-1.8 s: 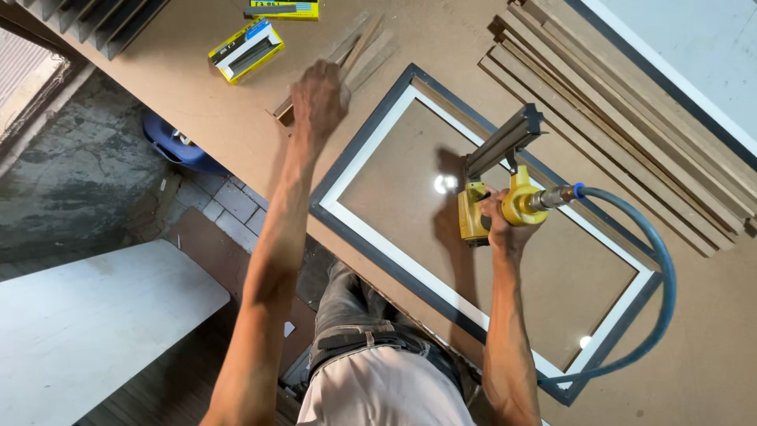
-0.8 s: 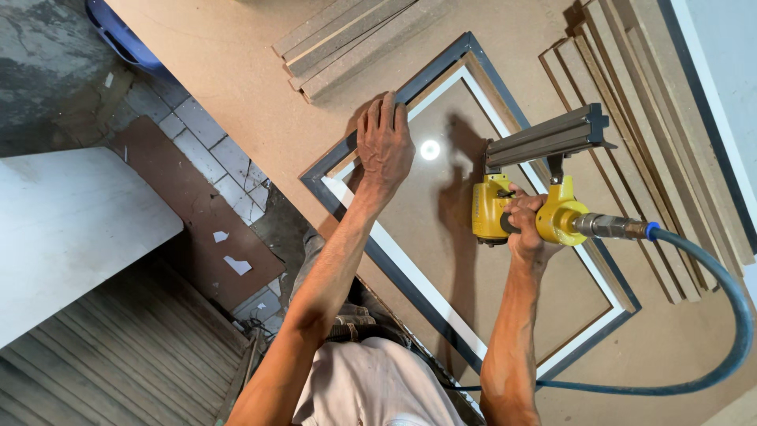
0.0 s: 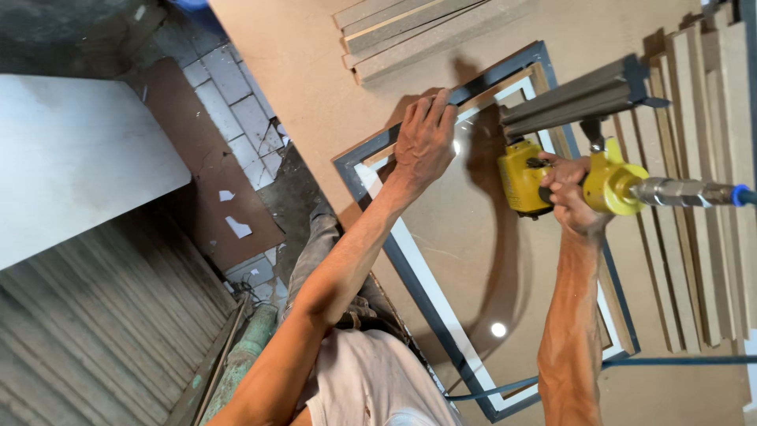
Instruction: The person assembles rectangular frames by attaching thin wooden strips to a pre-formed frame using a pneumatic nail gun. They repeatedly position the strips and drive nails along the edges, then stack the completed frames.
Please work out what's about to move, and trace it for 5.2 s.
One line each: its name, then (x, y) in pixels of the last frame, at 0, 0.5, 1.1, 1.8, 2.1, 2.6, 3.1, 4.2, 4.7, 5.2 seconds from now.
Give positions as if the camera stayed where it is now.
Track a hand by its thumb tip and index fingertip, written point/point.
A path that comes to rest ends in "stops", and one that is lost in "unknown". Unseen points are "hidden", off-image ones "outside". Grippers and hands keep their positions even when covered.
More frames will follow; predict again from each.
yellow pneumatic nail gun: (562, 154) (557, 147) (537, 160) (481, 186) (491, 207) outside outside outside outside outside
black and white glazed frame: (487, 231) (487, 231) (487, 231) (487, 231) (487, 231) (480, 222) (682, 120) (492, 274) stops
short wooden strip: (444, 116) (447, 122) (450, 119) (445, 121) (448, 116) (428, 77) hidden (557, 404) stops
long wooden strip: hidden hidden hidden hidden hidden hidden hidden (646, 235) (592, 243) (557, 243)
left hand: (445, 125)/(448, 108) (441, 132)/(448, 118) (445, 132)/(451, 111) (399, 150)/(403, 138) (394, 156)/(398, 141) (417, 105)/(438, 66) (708, 168)/(756, 186) (631, 258)/(650, 252) (585, 254)/(599, 260) (548, 247)/(563, 249)
right hand: (564, 187)/(576, 176) (558, 178)/(567, 173) (540, 205)/(549, 196) (487, 222)/(490, 215) (485, 239)/(495, 240) outside outside outside outside outside

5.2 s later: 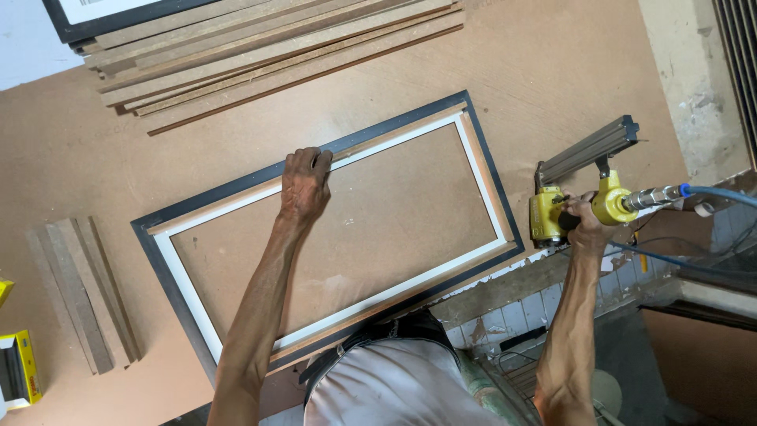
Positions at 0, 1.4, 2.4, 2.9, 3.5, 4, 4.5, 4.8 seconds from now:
yellow pneumatic nail gun: (575, 192) (473, 159) (400, 183) (421, 205) (392, 216) (293, 228) (302, 234) (343, 221)
long wooden strip: (310, 169) (282, 188) (294, 183) (295, 180) (314, 165) (315, 168) (303, 176) (290, 179)
left hand: (325, 167)/(327, 154) (330, 172)/(327, 162) (332, 164)/(335, 161) (353, 169)/(350, 152) (213, 212)/(211, 204) (243, 213)/(244, 197) (247, 208)/(253, 198) (244, 203)/(252, 188)
right hand: (580, 200)/(585, 202) (483, 173)/(489, 164) (412, 207)/(416, 196) (432, 229)/(438, 228) (401, 242)/(407, 233) (302, 248)/(304, 235) (312, 257)/(315, 242) (353, 239)/(359, 224)

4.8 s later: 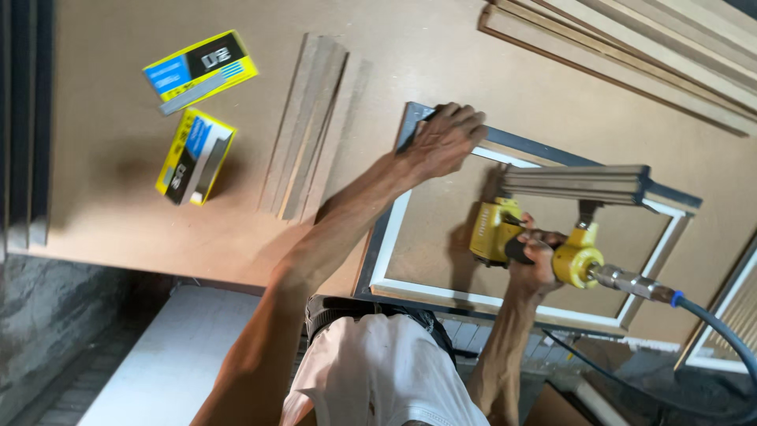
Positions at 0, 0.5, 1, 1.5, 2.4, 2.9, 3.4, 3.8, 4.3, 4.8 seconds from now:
yellow pneumatic nail gun: (538, 220) (538, 189) (530, 196) (531, 186) (537, 169) (485, 138) (481, 136) (484, 133) (477, 167) (449, 206)
short wooden strip: hidden (299, 122) (358, 174) (370, 177) (377, 181) (386, 183) stops
left hand: (460, 139)/(477, 131) (320, 140)/(314, 134) (365, 182)/(359, 167) (370, 189)/(362, 172) (378, 189)/(372, 178) (387, 196)/(379, 186) (391, 195)/(384, 184) (391, 192)/(386, 183) (390, 203)/(381, 187) (381, 225)/(369, 219)
right hand: (534, 241)/(556, 236) (539, 210)/(552, 202) (528, 202)/(537, 197) (535, 206)/(545, 203) (553, 194)/(557, 185) (504, 163)/(508, 155) (505, 164)/(507, 157) (510, 165)/(511, 160) (504, 194)/(503, 190) (473, 232)/(480, 235)

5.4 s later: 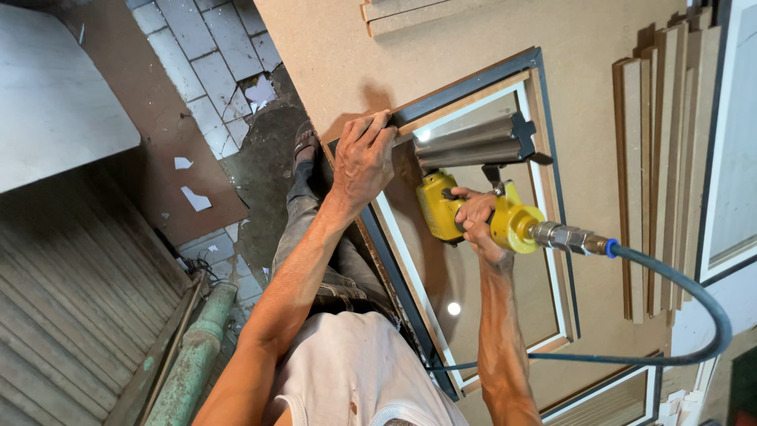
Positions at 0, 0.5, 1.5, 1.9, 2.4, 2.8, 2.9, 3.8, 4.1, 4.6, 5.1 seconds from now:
yellow pneumatic nail gun: (471, 187) (504, 406) hidden hidden hidden (509, 381) stops
black and white glazed frame: (467, 218) (458, 236) outside hidden hidden hidden hidden hidden hidden hidden hidden
black and white glazed frame: (606, 400) (606, 400) hidden hidden hidden hidden hidden outside outside outside (481, 152)
short wooden strip: (538, 353) outside outside hidden hidden hidden hidden hidden hidden hidden hidden
long wooden strip: (554, 201) (602, 268) hidden hidden hidden hidden hidden hidden hidden hidden hidden
short wooden strip: (438, 111) (408, 86) outside hidden hidden hidden hidden hidden hidden hidden hidden
left hand: (385, 139)/(390, 126) (383, 107)/(393, 68) unknown
right hand: (471, 228)/(480, 221) (481, 412)/(492, 418) (501, 206)/(505, 197) unknown

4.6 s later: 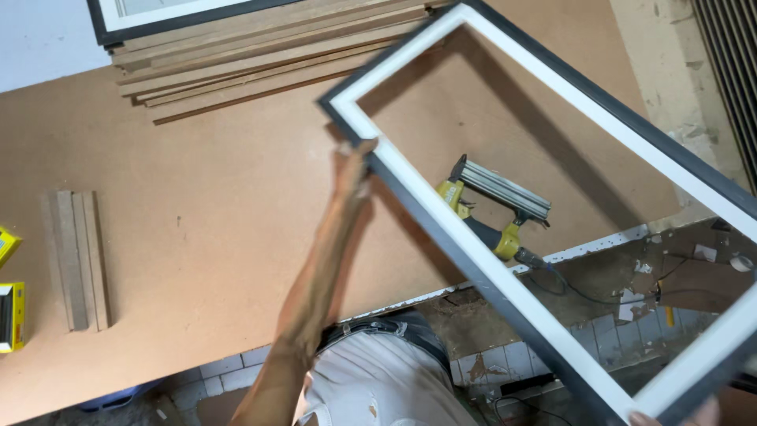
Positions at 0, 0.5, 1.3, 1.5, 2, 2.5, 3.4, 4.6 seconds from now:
yellow pneumatic nail gun: (487, 215) (487, 215) (487, 215) (487, 215) (528, 164) (487, 141) (478, 143) (488, 146)
black and white glazed frame: (562, 219) (188, 261) (300, 227) (285, 236) stops
long wooden strip: (290, 88) (290, 88) (290, 88) (290, 88) (297, 83) (288, 121) (299, 171) (285, 174)
left hand: (371, 134)/(369, 134) (16, 381)/(6, 383) (168, 345)/(150, 359) (195, 259)/(185, 265) (273, 94)/(277, 77) (289, 130)/(282, 118) (327, 167)/(332, 154) (354, 157)/(355, 146)
right hand: (625, 369)/(679, 339) (399, 279)/(398, 233) (484, 240)/(492, 230) (527, 224)/(528, 220) (565, 171)/(572, 172) (525, 159)/(538, 148) (513, 158)/(522, 156) (518, 167)/(530, 163)

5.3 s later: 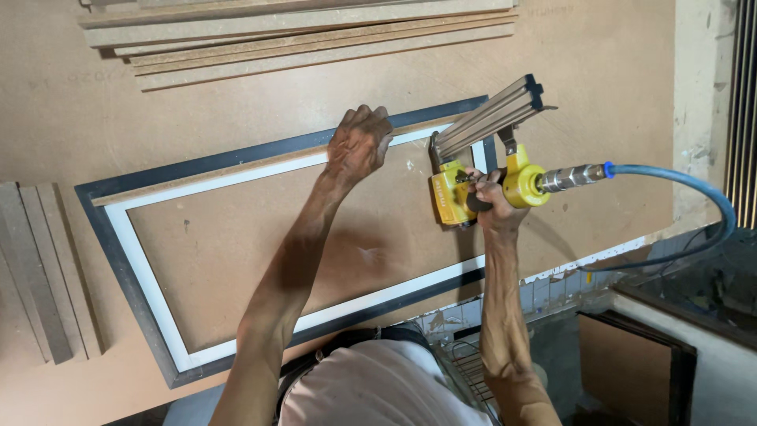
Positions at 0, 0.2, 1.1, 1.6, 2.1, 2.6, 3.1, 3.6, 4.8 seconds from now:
yellow pneumatic nail gun: (480, 168) (478, 166) (415, 183) (399, 182) (356, 204) (276, 215) (295, 223) (341, 195) (303, 178)
long wooden strip: (290, 159) (284, 161) (287, 157) (282, 155) (293, 153) (299, 154) (286, 161) (250, 179) (250, 179)
short wooden strip: hidden hidden hidden hidden hidden hidden hidden (90, 238) (139, 259)
left hand: (390, 138)/(388, 131) (390, 136)/(388, 129) (335, 147)/(339, 140) (317, 151)/(317, 150) (283, 150)/(291, 142) (219, 177)/(227, 170) (220, 175)/(225, 170) (112, 245)/(96, 238) (143, 264)/(126, 258)
right hand: (486, 182)/(491, 180) (481, 182)/(486, 177) (421, 206)/(427, 195) (407, 204)/(413, 196) (360, 224)/(369, 209) (285, 234)/(291, 221) (304, 245)/(312, 232) (353, 212)/(357, 199) (323, 191)/(318, 180)

